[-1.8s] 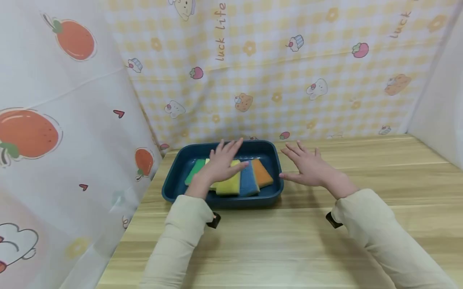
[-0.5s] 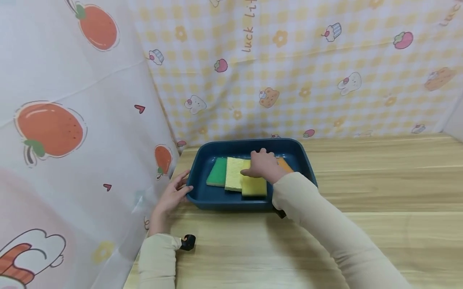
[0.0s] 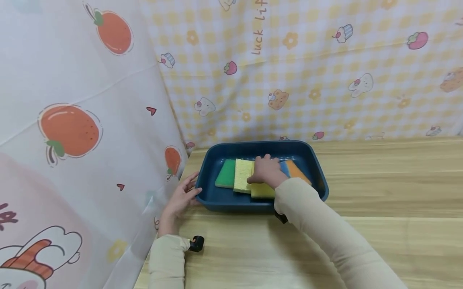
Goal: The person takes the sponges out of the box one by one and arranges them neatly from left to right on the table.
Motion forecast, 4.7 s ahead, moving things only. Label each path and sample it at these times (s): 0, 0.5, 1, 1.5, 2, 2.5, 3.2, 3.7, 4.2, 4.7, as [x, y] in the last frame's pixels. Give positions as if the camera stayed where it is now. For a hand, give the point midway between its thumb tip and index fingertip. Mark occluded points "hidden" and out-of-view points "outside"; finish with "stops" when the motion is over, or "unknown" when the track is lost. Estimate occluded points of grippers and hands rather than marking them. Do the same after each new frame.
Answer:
bright yellow sponge: [263, 181] [251, 181] [236, 211] [228, 240] [222, 252] stops
right hand: [251, 170] [240, 167] [223, 195] [214, 224] [209, 238] [209, 238] [209, 238] [210, 241] [226, 213] [254, 174]

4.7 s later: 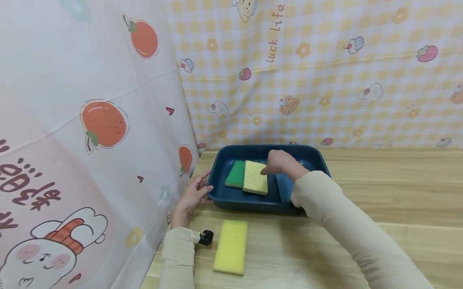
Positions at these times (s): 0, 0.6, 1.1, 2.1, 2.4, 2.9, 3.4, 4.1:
blue sponge: [287, 185] [287, 185] [287, 185] [286, 180] [285, 174] [280, 187] [276, 203] [269, 236]
right hand: [264, 174] [271, 172] [273, 175] [275, 172] [276, 168] [269, 178] [265, 192] [254, 216]

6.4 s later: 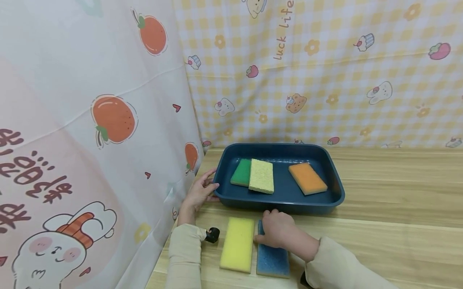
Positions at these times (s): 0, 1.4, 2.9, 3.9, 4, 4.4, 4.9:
pale yellow textured sponge: [261, 176] [261, 176] [261, 176] [262, 175] [263, 174] [267, 169] [271, 172]
right hand: [259, 232] [258, 206] [254, 161] [253, 166] [254, 165] [256, 160] [263, 155]

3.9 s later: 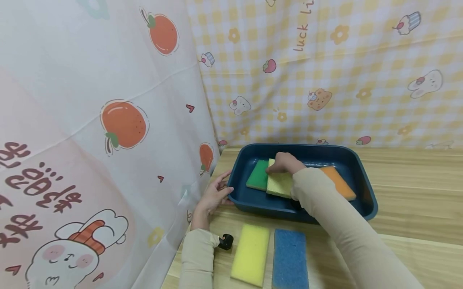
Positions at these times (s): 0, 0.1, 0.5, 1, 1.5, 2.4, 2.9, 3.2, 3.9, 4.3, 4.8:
pale yellow textured sponge: [280, 178] [281, 178] [285, 173] [290, 176] [302, 206] [334, 260] [338, 273] stops
right hand: [270, 169] [270, 168] [273, 163] [281, 158] [288, 183] [317, 232] [315, 246] [314, 248] stops

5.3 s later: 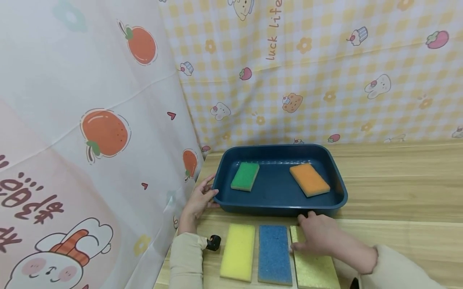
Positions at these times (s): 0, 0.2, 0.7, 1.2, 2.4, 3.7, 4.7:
orange sponge: [310, 180] [310, 180] [310, 180] [310, 180] [305, 180] [317, 176] [357, 225]
right hand: [295, 239] [296, 240] [291, 178] [290, 166] [296, 175] [302, 163] [331, 205]

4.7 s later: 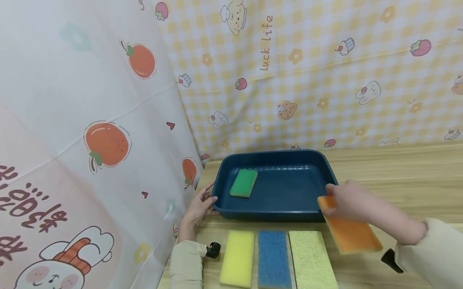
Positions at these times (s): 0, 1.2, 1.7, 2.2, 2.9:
orange sponge: [349, 226] [356, 261] [356, 262] [356, 262] [348, 253]
right hand: [325, 207] [333, 241] [332, 238] [332, 246] [330, 247]

